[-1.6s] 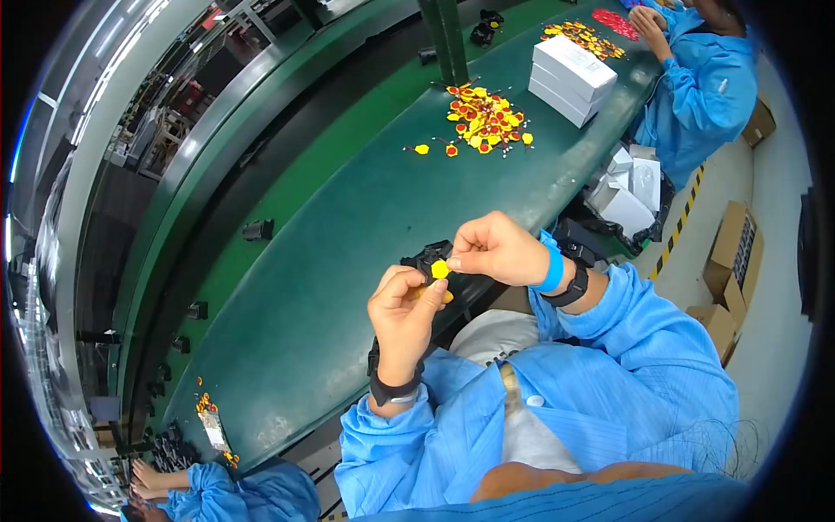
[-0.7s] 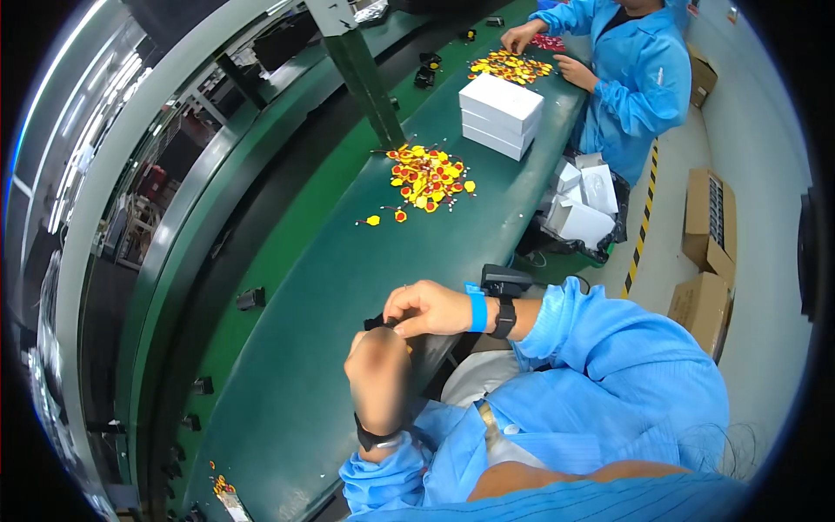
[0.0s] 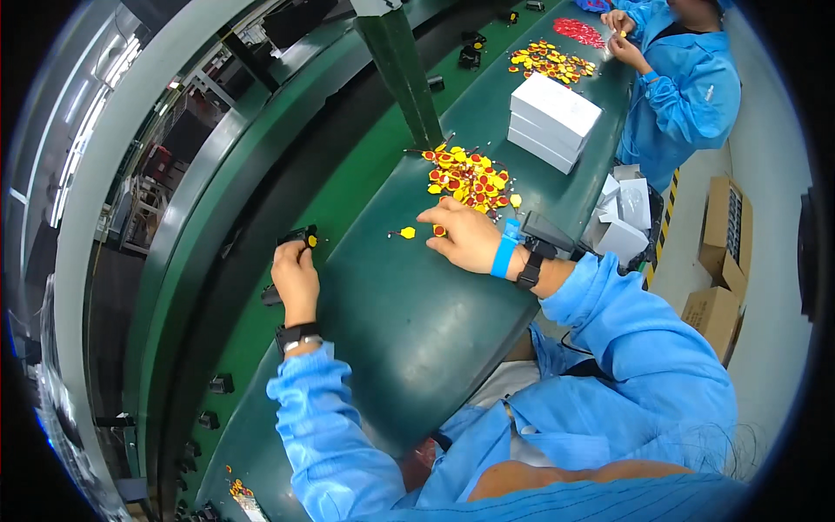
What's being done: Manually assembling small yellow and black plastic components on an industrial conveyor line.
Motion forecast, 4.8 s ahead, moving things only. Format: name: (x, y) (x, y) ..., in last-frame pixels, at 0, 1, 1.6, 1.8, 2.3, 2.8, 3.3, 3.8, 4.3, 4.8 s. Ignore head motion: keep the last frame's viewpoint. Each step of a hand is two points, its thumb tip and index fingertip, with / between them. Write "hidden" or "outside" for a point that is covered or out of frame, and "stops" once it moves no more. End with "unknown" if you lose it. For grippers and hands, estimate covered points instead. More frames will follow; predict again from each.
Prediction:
black plastic housing: (296, 238) (352, 210) stops
yellow hexagonal wired component: (312, 240) (367, 216) stops
yellow hexagonal wired component: (407, 232) (413, 311) (444, 352) (443, 356) (471, 308) (456, 307) (456, 310) (465, 313) (469, 315) (457, 313)
black plastic housing: (207, 419) (207, 419) (207, 419) (207, 419) (207, 419) (207, 419) (207, 419) (207, 419) (207, 419) (243, 347)
left hand: (307, 252)/(304, 246) (416, 316)/(413, 310) (443, 364)/(440, 357) (438, 364)/(438, 360) (411, 432)/(410, 436) (421, 462)/(416, 467) (395, 478)/(394, 475) (314, 439)/(317, 438) (232, 362)/(231, 364) (225, 345)/(233, 356)
right hand: (432, 244)/(424, 222) (422, 297)/(421, 295) (454, 337)/(456, 347) (455, 343)/(456, 351) (483, 309)/(486, 318) (468, 300)/(471, 303) (467, 307)/(470, 306) (477, 309)/(481, 309) (486, 312)/(488, 313) (471, 313)/(474, 312)

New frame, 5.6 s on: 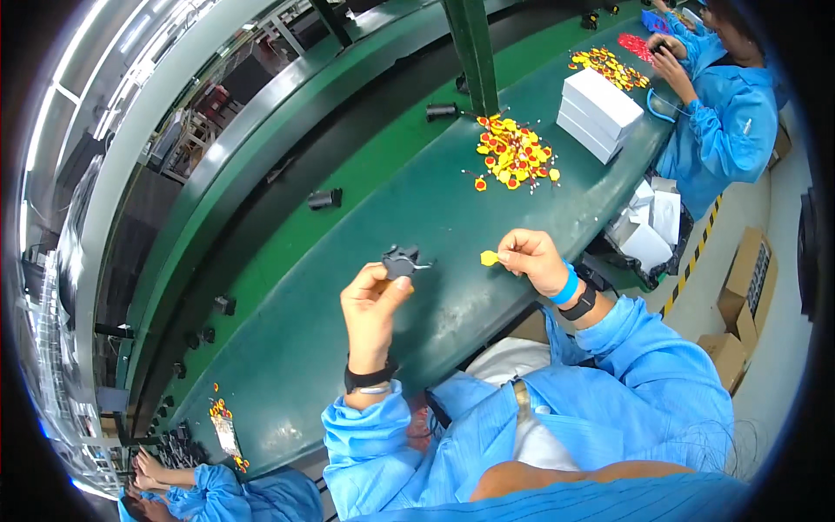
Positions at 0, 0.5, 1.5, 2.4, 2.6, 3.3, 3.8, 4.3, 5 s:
yellow hexagonal wired component: (488, 258) (461, 308) hidden (314, 198) (324, 195) stops
black plastic housing: (401, 262) (447, 301) (546, 331) (313, 194) (323, 190) stops
yellow hexagonal wired component: (480, 184) (480, 184) (480, 184) (480, 184) (481, 183) (450, 230) (459, 288) (463, 290) (478, 283)
red adhesive backing film: hidden hidden hidden hidden hidden (451, 231) hidden hidden (393, 429)
left hand: (406, 280)/(399, 274) (456, 315)/(446, 309) (452, 323)/(435, 329) (296, 231)/(288, 215) (293, 226)/(277, 204) (441, 252)/(441, 246) (448, 295)/(449, 292) (462, 300)/(460, 296) (393, 434)/(392, 434)
right hand: (502, 256)/(503, 259) (476, 296)/(478, 299) (452, 322)/(453, 304) (513, 201)/(510, 184) (489, 189)/(489, 180) (459, 223)/(444, 231) (468, 278)/(470, 289) (472, 285)/(475, 290) (487, 279)/(491, 285)

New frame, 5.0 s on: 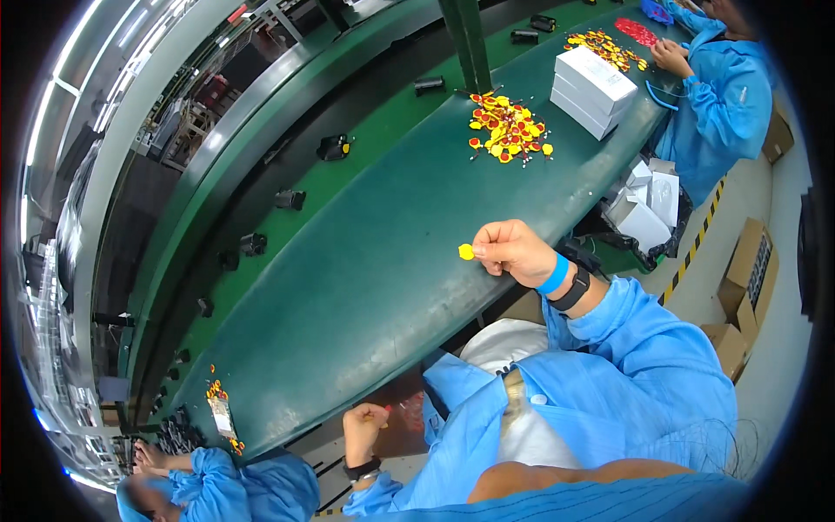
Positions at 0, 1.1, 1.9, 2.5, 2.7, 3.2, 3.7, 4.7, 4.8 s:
yellow hexagonal wired component: (466, 252) (474, 224) (461, 224) (459, 218) (462, 220) (449, 245) (433, 295) (416, 319) (418, 318)
black plastic housing: (228, 260) (228, 260) (228, 260) (264, 194) (314, 188) (419, 256) (408, 297) (399, 307) (397, 308)
left hand: (386, 413)/(385, 413) (307, 437)/(310, 442) (242, 246)/(241, 253) (272, 214)/(274, 217) (316, 231)/(316, 228) (422, 290)/(426, 285) (430, 310)/(424, 302) (437, 312)/(422, 315) (441, 309)/(426, 312)
right hand: (476, 249)/(480, 255) (494, 230)/(497, 232) (497, 249)/(502, 248) (496, 250)/(500, 248) (495, 245)/(500, 247) (472, 253)/(459, 257) (472, 289)/(471, 294) (446, 299)/(453, 300) (445, 299)/(454, 300)

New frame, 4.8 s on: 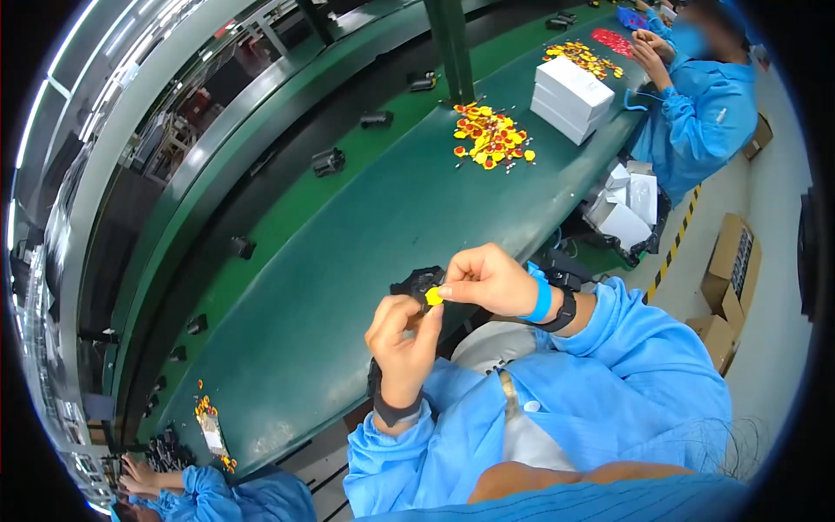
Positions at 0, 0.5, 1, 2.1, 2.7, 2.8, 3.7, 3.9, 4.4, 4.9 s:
yellow hexagonal wired component: (434, 296) (442, 308) (406, 257) (340, 136) stops
black plastic housing: (417, 283) (424, 294) (391, 251) (330, 141) stops
yellow hexagonal wired component: (459, 151) (459, 151) (459, 151) (440, 160) (442, 249) (440, 256) (455, 280) (461, 296) (462, 250) (460, 253)
red adhesive backing film: hidden hidden hidden hidden (443, 249) (441, 257) (444, 285) (444, 291) hidden hidden
left hand: (439, 306)/(424, 309) (443, 315)/(430, 318) (402, 281)/(390, 279) (379, 228)/(380, 220) (435, 256)/(430, 253) (443, 260)/(437, 254) (447, 289)/(447, 286) (439, 298)/(439, 297) (383, 422)/(383, 423) (374, 419)/(367, 416)
right hand: (442, 295)/(450, 297) (449, 310)/(438, 294) (444, 280)/(429, 233) (445, 163)/(450, 159) (451, 244)/(446, 255) (449, 253)/(442, 262) (459, 273)/(464, 283) (464, 286)/(469, 296) (469, 245)/(475, 258) (470, 255)/(469, 256)

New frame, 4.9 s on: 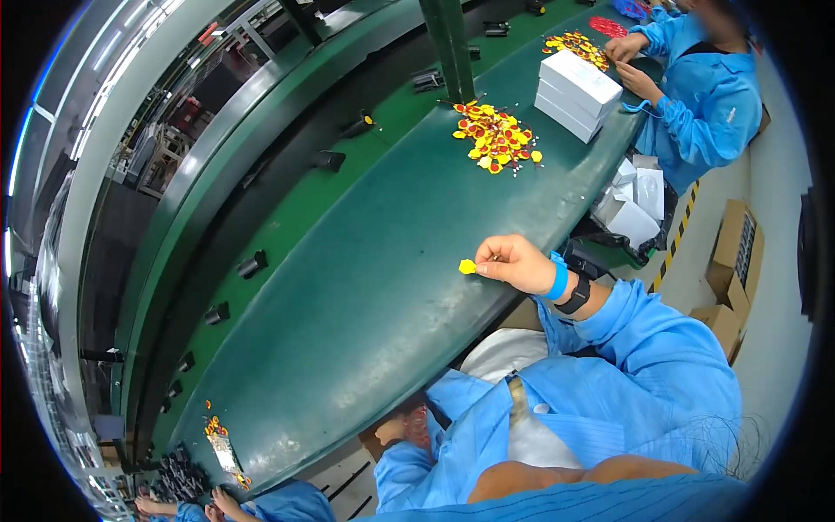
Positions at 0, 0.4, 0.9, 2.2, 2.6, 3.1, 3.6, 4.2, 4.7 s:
yellow hexagonal wired component: (467, 266) (462, 261) (463, 262) (464, 287) (460, 290) (457, 287) (459, 289) (460, 283) (453, 277)
black plastic housing: (217, 313) (217, 313) (217, 313) (217, 313) (217, 313) (217, 313) (217, 313) (217, 313) (279, 218)
left hand: (385, 427)/(378, 424) (395, 435)/(393, 430) (399, 435)/(402, 433) (454, 300)/(448, 287) (452, 302)/(446, 289) (458, 297)/(452, 288) (459, 297)/(453, 288) (323, 279)/(323, 276) (265, 228)/(274, 231)
right hand: (478, 267)/(476, 269) (476, 260)/(480, 262) (475, 259)/(478, 264) (464, 294)/(465, 292) (462, 293)/(462, 292) (467, 290)/(467, 289) (467, 289)/(467, 288) (476, 283)/(481, 285) (473, 285)/(474, 285)

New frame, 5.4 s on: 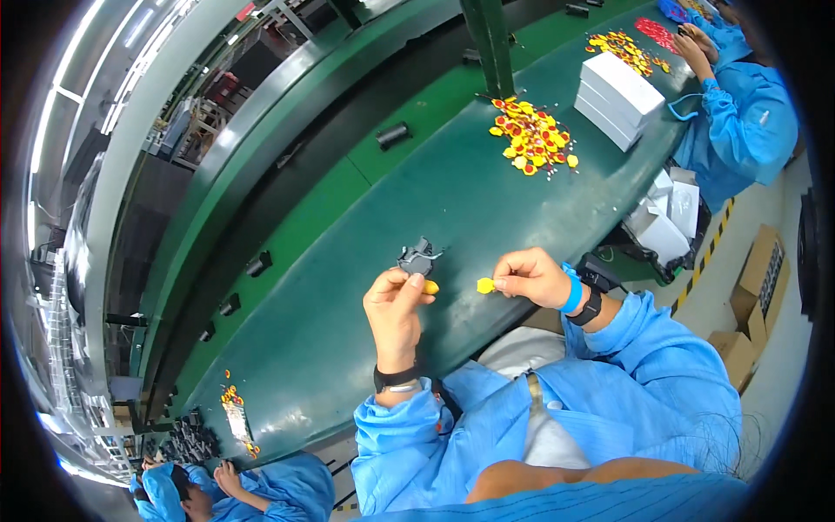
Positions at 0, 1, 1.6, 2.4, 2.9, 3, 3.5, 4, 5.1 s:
yellow hexagonal wired component: (485, 284) (466, 321) (477, 330) (390, 213) (360, 174) (359, 165) (371, 161) stops
black plastic housing: (417, 258) (448, 331) (457, 322) (463, 298) (362, 162) (362, 149) (387, 136) stops
yellow hexagonal wired component: (571, 161) (571, 161) (571, 161) (571, 161) (569, 162) (571, 166) (573, 160) (537, 197) (481, 278)
left hand: (416, 275)/(413, 276) (470, 318)/(460, 319) (477, 323)/(468, 323) (468, 307)/(458, 311) (351, 191)/(346, 177) (351, 188)/(337, 165) (358, 199)/(346, 177) (480, 245)/(481, 236) (479, 289)/(474, 281)
right hand: (498, 284)/(496, 289) (484, 304)/(492, 309) (480, 314)/(480, 302) (469, 305)/(476, 298) (567, 166)/(569, 147) (570, 172)/(571, 155) (582, 165)/(582, 163) (546, 198)/(540, 177) (492, 275)/(492, 279)

